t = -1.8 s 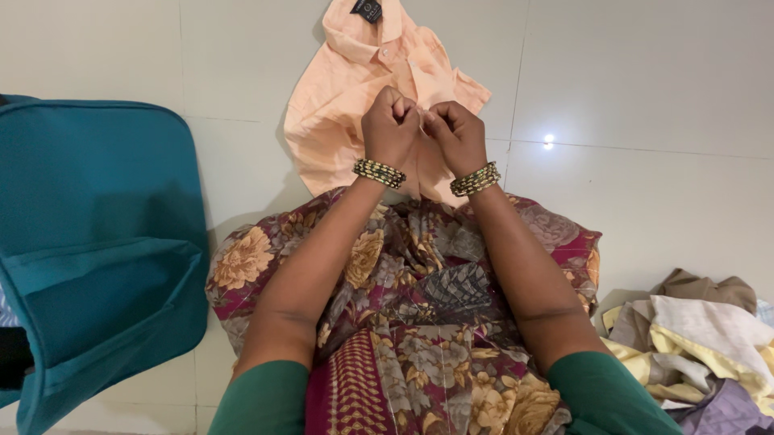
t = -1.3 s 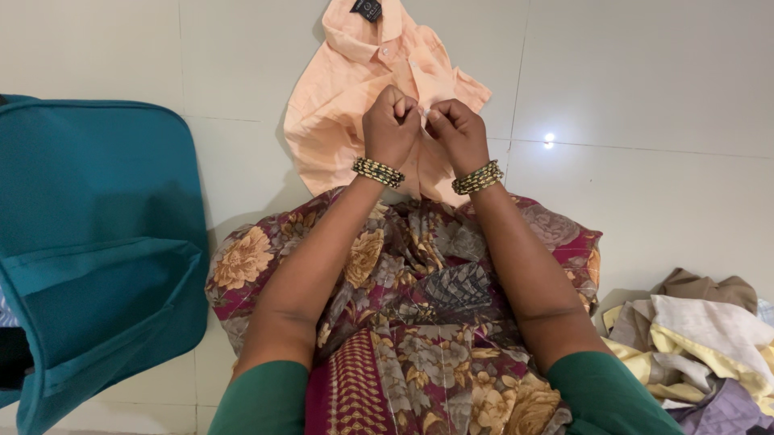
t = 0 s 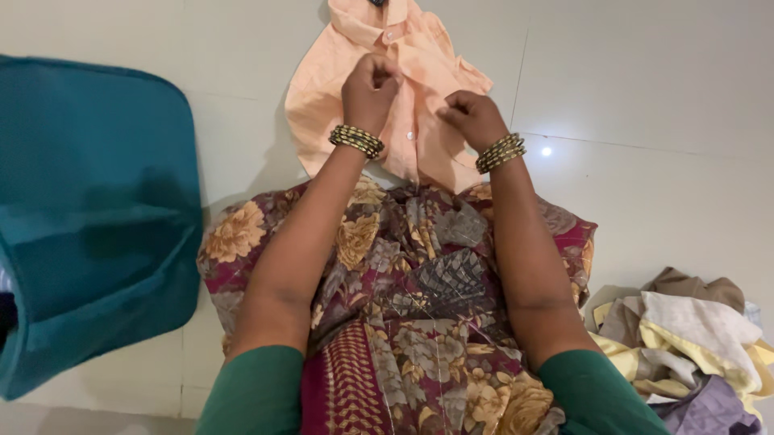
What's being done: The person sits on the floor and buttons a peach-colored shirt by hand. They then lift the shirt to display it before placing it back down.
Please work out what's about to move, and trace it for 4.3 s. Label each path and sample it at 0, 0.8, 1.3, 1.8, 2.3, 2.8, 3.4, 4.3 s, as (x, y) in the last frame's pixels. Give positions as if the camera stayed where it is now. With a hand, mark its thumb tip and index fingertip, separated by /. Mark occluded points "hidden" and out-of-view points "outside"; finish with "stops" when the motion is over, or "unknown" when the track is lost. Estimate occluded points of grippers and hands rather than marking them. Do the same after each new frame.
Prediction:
peach collared shirt: (399, 89) (394, 99) (391, 96) (386, 93) (398, 79) (384, 63) (383, 71) (387, 73)
left hand: (398, 79)/(394, 73) (398, 155)/(400, 155) (390, 162)/(387, 163) (384, 155)/(382, 157) (394, 105)/(390, 97) (427, 92)/(420, 91) (427, 92)/(429, 90) (435, 100)/(434, 94)
right hand: (441, 114)/(446, 115) (449, 141)/(449, 141) (448, 144)/(449, 151) (440, 145)/(444, 145) (480, 85)/(482, 86) (452, 88)/(462, 95) (440, 96)/(445, 94) (440, 103)/(444, 103)

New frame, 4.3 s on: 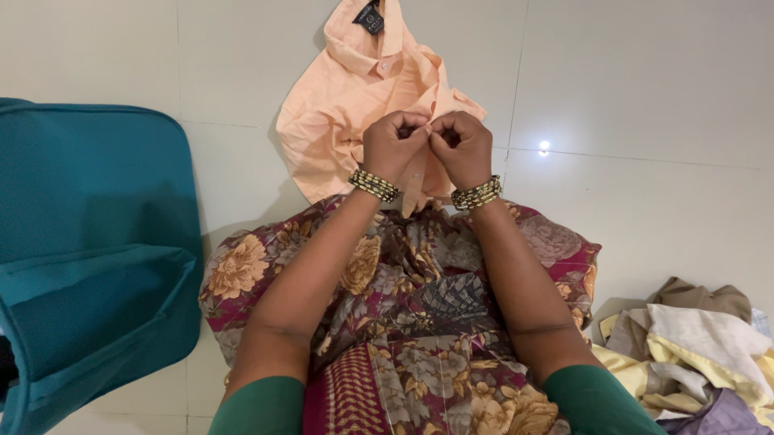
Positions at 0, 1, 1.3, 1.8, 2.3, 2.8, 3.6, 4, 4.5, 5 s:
peach collared shirt: (377, 104) (375, 99) (376, 97) (375, 95) (374, 96) (371, 97) (395, 88) (398, 103) (375, 107) (375, 105)
left hand: (426, 128)/(425, 122) (417, 122)/(408, 119) (415, 120)/(405, 118) (418, 116)/(402, 116) (417, 117)/(402, 118) (418, 119)/(402, 122) (398, 106)/(382, 107) (391, 110)/(385, 110) (409, 158)/(390, 155) (402, 136)/(392, 131)
right hand: (431, 131)/(435, 132) (424, 132)/(430, 130) (426, 128)/(431, 128) (424, 128)/(431, 126) (430, 122)/(429, 125) (432, 123)/(430, 128) (441, 121)/(437, 133) (437, 127)/(437, 128) (449, 136)/(454, 135) (443, 133)/(448, 130)

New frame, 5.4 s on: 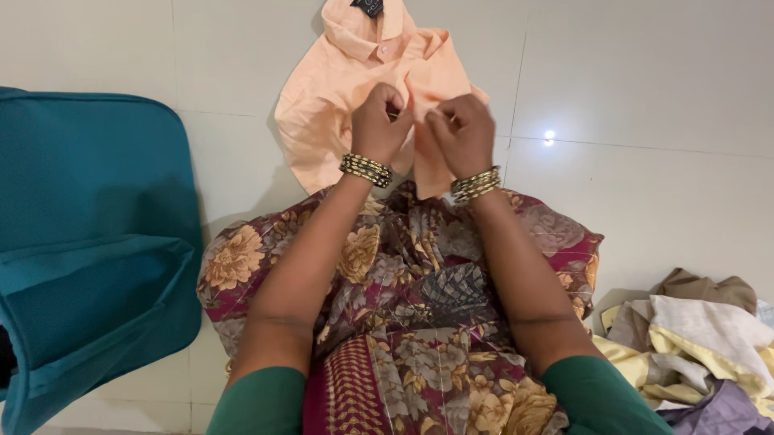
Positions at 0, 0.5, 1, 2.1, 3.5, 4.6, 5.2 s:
left hand: (406, 106)/(398, 103) (423, 126)/(421, 117) (413, 111)/(407, 108) (418, 113)/(419, 107) (419, 111)/(413, 112) (413, 108)/(397, 108) (415, 109)/(395, 116)
right hand: (436, 113)/(445, 115) (433, 118)/(434, 120) (460, 101)/(466, 109) (438, 112)/(431, 112) (426, 118)/(433, 118) (423, 124)/(424, 122) (430, 115)/(429, 116)

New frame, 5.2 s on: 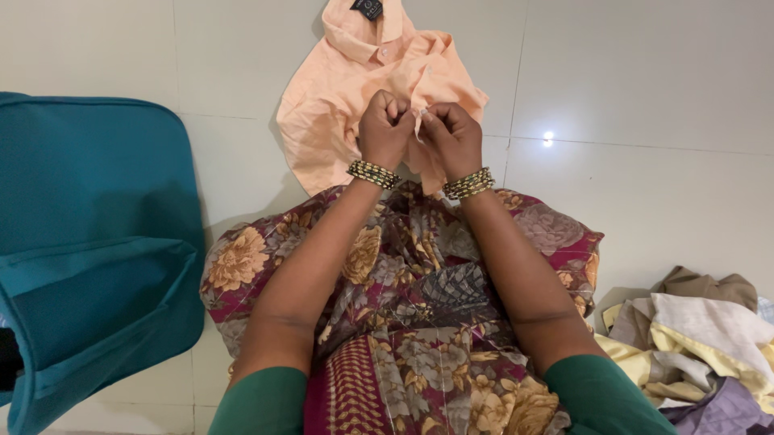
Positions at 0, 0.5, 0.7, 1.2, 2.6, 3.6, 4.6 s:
peach collared shirt: (380, 85) (375, 85) (373, 86) (402, 91) (420, 165) (549, 165) (529, 118)
left hand: (413, 110)/(393, 117) (415, 112)/(394, 116) (418, 115)/(395, 117) (400, 102)/(382, 104) (452, 245)/(457, 236) (416, 173)/(386, 136) (355, 33)/(355, 37)
right hand: (428, 116)/(427, 116) (429, 115)/(428, 116) (433, 117)/(431, 117) (444, 120)/(440, 114) (432, 190)/(442, 169) (640, 62)/(634, 55) (730, 124)/(748, 64)

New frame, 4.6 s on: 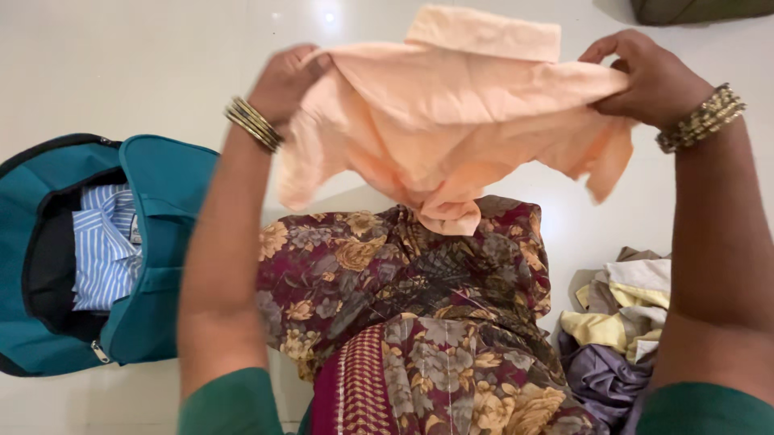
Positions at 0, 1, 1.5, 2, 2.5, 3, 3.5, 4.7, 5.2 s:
peach collared shirt: (457, 111) (380, 80) (387, 87) (488, 97) (390, 152) (351, 89) (361, 109) (383, 109) (385, 114)
right hand: (594, 104)/(591, 63) (561, 31)/(557, 37) (565, 30)/(554, 37) (545, 36)/(530, 37) (441, 42)/(436, 35) (398, 145)/(395, 123) (475, 159)/(480, 161) (387, 165)/(370, 186) (458, 146)/(442, 145)

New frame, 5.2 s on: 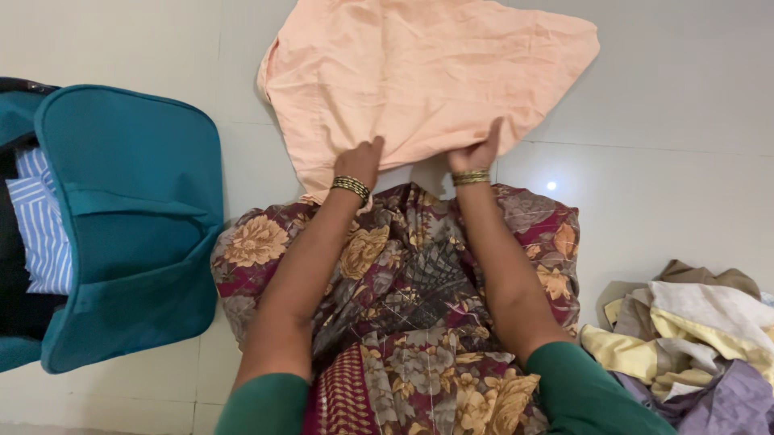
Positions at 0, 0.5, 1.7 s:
peach collared shirt: (411, 80) (421, 68) outside
left hand: (374, 159)/(374, 148) (268, 124)/(265, 124) (162, 20)/outside
right hand: (496, 121)/(476, 118) (592, 117)/(588, 99) outside

